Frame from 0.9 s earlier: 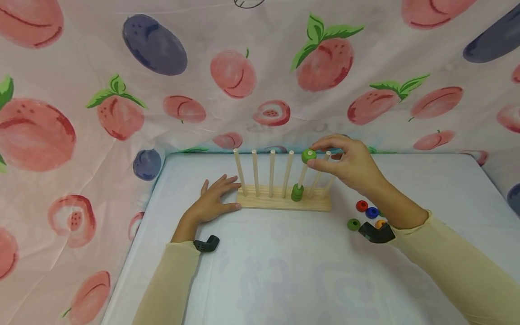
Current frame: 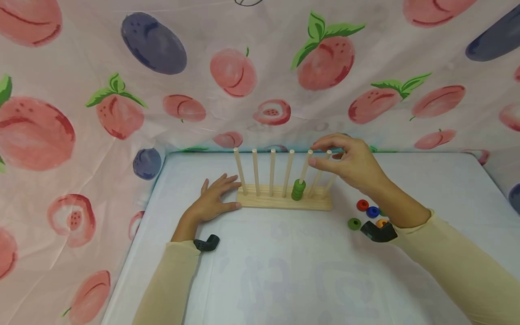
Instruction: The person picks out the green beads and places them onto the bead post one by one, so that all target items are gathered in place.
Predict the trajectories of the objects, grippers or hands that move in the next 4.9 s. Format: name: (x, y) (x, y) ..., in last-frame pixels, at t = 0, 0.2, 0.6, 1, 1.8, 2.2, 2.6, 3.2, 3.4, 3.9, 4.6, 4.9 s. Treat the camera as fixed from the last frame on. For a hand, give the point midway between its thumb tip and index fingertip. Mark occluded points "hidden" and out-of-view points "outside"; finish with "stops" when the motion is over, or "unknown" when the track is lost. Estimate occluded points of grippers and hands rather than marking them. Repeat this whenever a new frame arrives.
green wooden bead: (354, 224) (354, 224) (354, 224) (354, 224) (354, 224) (353, 224) (354, 224) (354, 211) (354, 204) (357, 185) (364, 154) (354, 143)
right hand: (311, 155) (316, 157) (334, 164) (351, 182) (353, 222) (353, 227) (353, 227) (353, 213) (353, 206) (357, 187) (362, 155) (353, 144)

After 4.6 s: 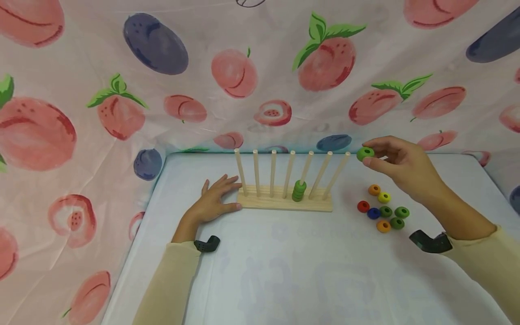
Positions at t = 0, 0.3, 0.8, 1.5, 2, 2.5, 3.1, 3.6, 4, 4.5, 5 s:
green wooden bead: (365, 154) (355, 143) (324, 142) (314, 147) (313, 150) (310, 155) (310, 155) (302, 181) stops
right hand: (363, 155) (354, 145) (325, 145) (314, 148) (313, 151) (310, 157) (310, 157) (309, 155) (313, 154) (343, 162) (385, 174)

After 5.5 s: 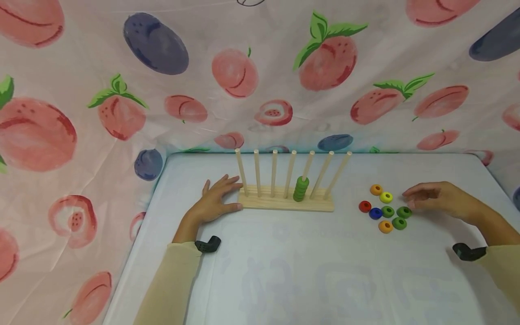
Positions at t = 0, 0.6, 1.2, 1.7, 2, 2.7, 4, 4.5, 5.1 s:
green wooden bead: (404, 212) (404, 213) (405, 209) (402, 195) (396, 184) (380, 153) (322, 144) (313, 152) (311, 157)
right hand: (405, 200) (404, 212) (405, 208) (404, 195) (398, 185) (382, 155) (324, 147) (315, 154) (312, 159)

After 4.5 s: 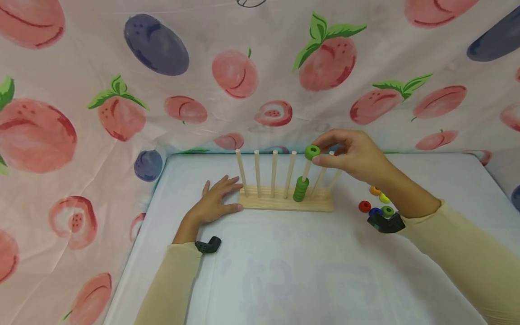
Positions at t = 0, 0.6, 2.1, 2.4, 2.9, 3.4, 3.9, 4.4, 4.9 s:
green wooden bead: (313, 152) (311, 157) (305, 177) stops
right hand: (315, 154) (312, 159) (314, 158) (326, 162) (358, 170) (382, 184) (388, 201) (387, 211) (386, 212)

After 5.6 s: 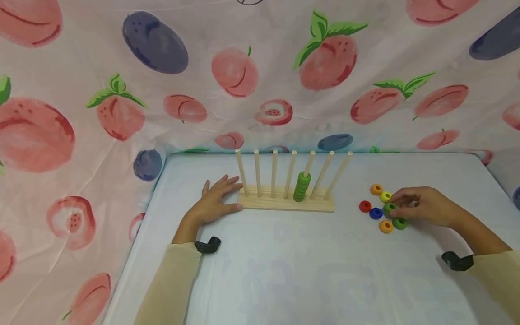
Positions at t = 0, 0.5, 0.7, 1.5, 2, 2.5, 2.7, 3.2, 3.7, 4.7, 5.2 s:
green wooden bead: (390, 209) (388, 200) (385, 195) (369, 152) (348, 140) (317, 144) (313, 145) (313, 149) (312, 153) stops
right hand: (390, 208) (387, 202) (384, 196) (368, 153) (348, 141) (319, 145) (315, 146) (313, 149) (313, 154) stops

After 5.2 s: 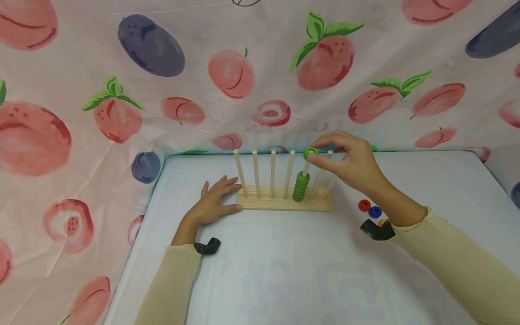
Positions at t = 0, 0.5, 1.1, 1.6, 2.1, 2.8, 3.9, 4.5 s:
green wooden bead: (310, 153) (305, 172) stops
green wooden bead: (399, 222) (399, 222) (399, 222) (399, 222) (399, 222) (398, 222) (399, 217) (397, 211)
right hand: (311, 154) (312, 155) (333, 155) (370, 162) (388, 193) (397, 218) (398, 216) (394, 210)

